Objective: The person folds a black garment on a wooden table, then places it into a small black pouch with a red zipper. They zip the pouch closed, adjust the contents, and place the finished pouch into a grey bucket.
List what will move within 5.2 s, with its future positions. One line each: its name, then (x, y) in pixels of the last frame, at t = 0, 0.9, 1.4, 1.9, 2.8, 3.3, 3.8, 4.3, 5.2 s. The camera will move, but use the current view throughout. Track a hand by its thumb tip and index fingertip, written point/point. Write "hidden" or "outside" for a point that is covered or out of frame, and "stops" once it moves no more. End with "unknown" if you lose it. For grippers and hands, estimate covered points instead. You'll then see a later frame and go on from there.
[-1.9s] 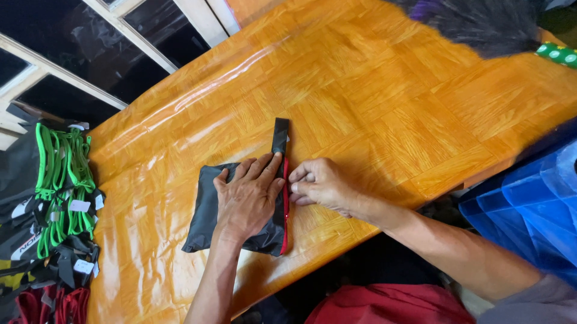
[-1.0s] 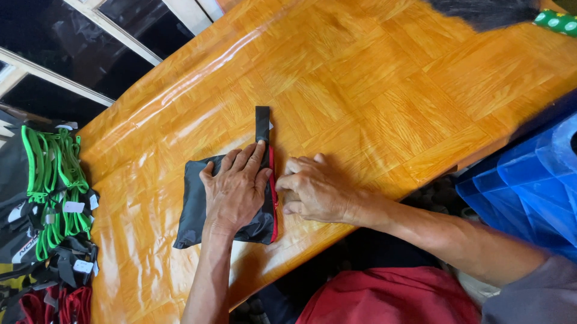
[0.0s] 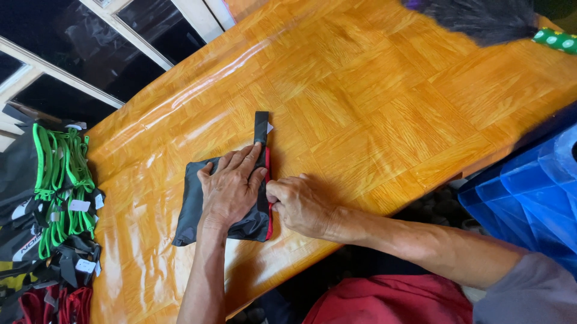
black pouch with red zipper: (225, 198) (225, 200) (224, 200) (223, 200) (221, 200) (216, 209) (217, 212) (216, 212) (210, 210)
left hand: (264, 169)/(260, 144) (263, 168)/(259, 144) (262, 169)/(257, 145) (261, 167)/(257, 145) (258, 170)/(254, 146) (246, 166)/(241, 146) (252, 172)/(248, 159) (248, 170)/(247, 157) (235, 172)/(240, 171)
right hand: (272, 206)/(274, 202) (273, 212)/(278, 203) (274, 208)/(278, 204) (270, 207)/(279, 203) (279, 190)/(278, 183) (269, 197)/(263, 198) (265, 207)/(269, 204) (267, 197)/(267, 195) (248, 197)/(237, 173)

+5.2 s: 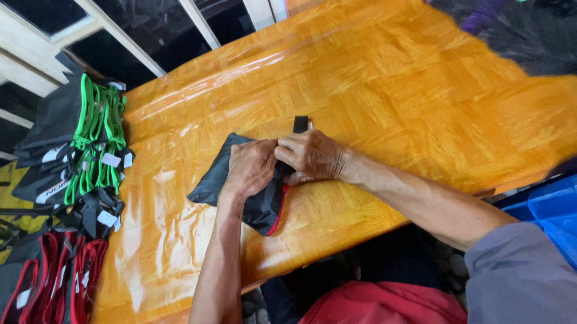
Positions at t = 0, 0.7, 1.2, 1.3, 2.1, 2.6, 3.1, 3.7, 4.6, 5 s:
black pouch with red zipper: (245, 183) (250, 183) (253, 184) (252, 182) (250, 182) (249, 182) (250, 184) (248, 183) (246, 185) (230, 196)
left hand: (275, 151)/(278, 152) (280, 156)/(283, 150) (285, 154)/(286, 146) (287, 154)/(288, 148) (294, 157)/(290, 141) (293, 157)/(289, 140) (293, 158)/(291, 142) (292, 157)/(288, 145) (291, 164)/(285, 137) (219, 166)/(180, 166)
right hand: (283, 177)/(278, 152) (289, 167)/(285, 156) (292, 178)/(294, 158) (290, 176)/(293, 157) (300, 191)/(304, 189) (306, 187)/(308, 185) (300, 185)/(302, 183) (303, 168)/(311, 168) (311, 151)/(311, 142) (228, 175)/(232, 159)

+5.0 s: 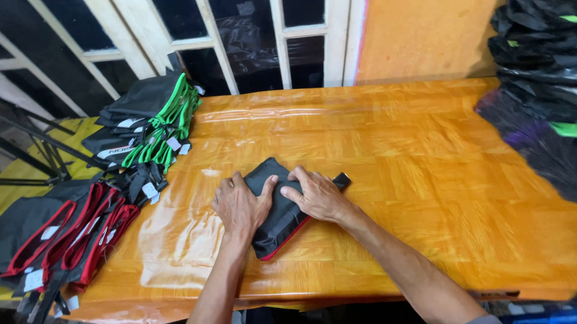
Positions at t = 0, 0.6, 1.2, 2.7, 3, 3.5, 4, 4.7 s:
black pouch with red zipper: (275, 209) (307, 158) (307, 172) (317, 169) (312, 166) (310, 164) (312, 169) (312, 170)
left hand: (276, 180)/(242, 169) (309, 164)/(288, 144) (299, 150)/(288, 154) (310, 160)/(303, 157) (302, 152)/(297, 157) (275, 147)/(290, 157) (278, 147)/(294, 164) (284, 146)/(290, 154)
right hand: (282, 190)/(288, 178) (320, 160)/(328, 142) (303, 164)/(317, 150) (316, 155)/(331, 144) (304, 170)/(336, 133) (299, 166)/(325, 140) (314, 151)/(328, 152) (320, 155)/(325, 152)

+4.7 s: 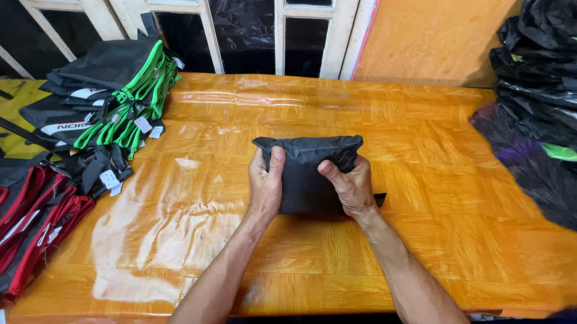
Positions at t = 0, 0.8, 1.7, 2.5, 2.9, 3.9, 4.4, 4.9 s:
black pouch with red zipper: (308, 176) (296, 163) (318, 177) (314, 179) (310, 184) (313, 165) (311, 169) (310, 183)
left hand: (280, 145)/(284, 154) (297, 169)/(286, 140) (312, 162)/(293, 159) (326, 165)/(313, 159) (307, 157)/(304, 156) (324, 171)/(308, 163) (301, 156)/(292, 151) (308, 167)/(301, 157)
right hand: (319, 158)/(324, 155) (336, 158)/(307, 154) (331, 137)/(336, 147) (340, 137)/(341, 158) (337, 139)/(333, 158) (344, 128)/(336, 147) (318, 155)/(329, 146) (325, 159)/(322, 154)

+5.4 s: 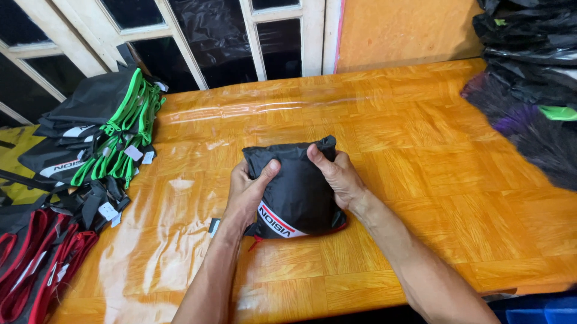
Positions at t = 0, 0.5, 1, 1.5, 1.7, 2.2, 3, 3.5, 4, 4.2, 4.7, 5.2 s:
black pouch with red zipper: (293, 191) (296, 179) (296, 174) (291, 168) (286, 165) (301, 182) (298, 191) (302, 182) (298, 181) (295, 181) (282, 183) (221, 229)
left hand: (281, 160)/(275, 161) (296, 166)/(274, 163) (295, 174)/(283, 165) (296, 181)/(274, 159) (291, 177)/(273, 160) (309, 181)/(297, 166) (280, 162)/(281, 169) (302, 180)/(293, 173) (293, 180)/(283, 167) (299, 189)/(286, 169) (270, 178)/(272, 179) (213, 289)/(213, 266)
right hand: (303, 144)/(304, 161) (293, 172)/(295, 151) (294, 175)/(301, 143) (299, 188)/(304, 145) (298, 195)/(299, 142) (313, 155)/(319, 152) (328, 140)/(324, 162) (315, 137)/(311, 138) (297, 164)/(303, 158) (296, 168)/(299, 163) (287, 163)/(290, 161) (247, 252)/(248, 223)

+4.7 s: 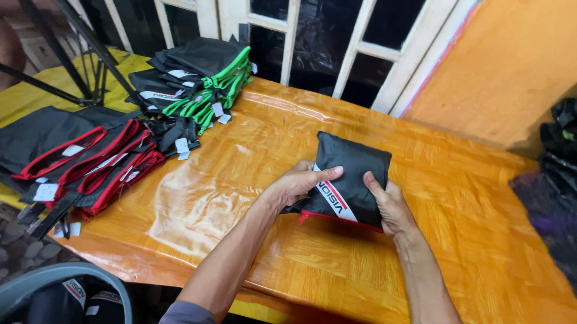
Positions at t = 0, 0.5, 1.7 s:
black pouch with red zipper: (348, 182) (298, 192) outside
left hand: (346, 172)/(340, 176) (281, 234)/(279, 219) outside
right hand: (362, 167)/(359, 168) (308, 221)/(313, 200) outside

